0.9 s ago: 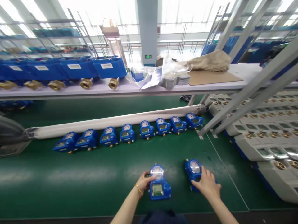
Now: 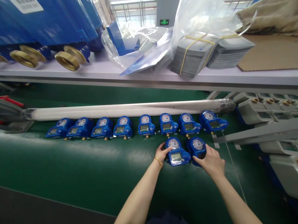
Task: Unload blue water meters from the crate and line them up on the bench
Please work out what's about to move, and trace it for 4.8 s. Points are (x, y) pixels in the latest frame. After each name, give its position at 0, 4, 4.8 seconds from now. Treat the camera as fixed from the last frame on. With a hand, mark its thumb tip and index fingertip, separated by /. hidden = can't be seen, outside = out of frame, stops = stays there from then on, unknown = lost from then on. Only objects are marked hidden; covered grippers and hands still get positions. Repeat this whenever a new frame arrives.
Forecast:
blue water meter: (198, 150) hidden (202, 156)
left hand: (172, 147)/(166, 142) outside unknown
right hand: (195, 155)/(206, 145) outside unknown

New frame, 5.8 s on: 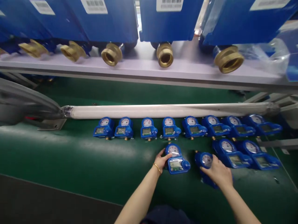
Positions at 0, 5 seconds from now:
blue water meter: (208, 167) (206, 160)
right hand: (204, 166)/(214, 156) outside/(180, 203)

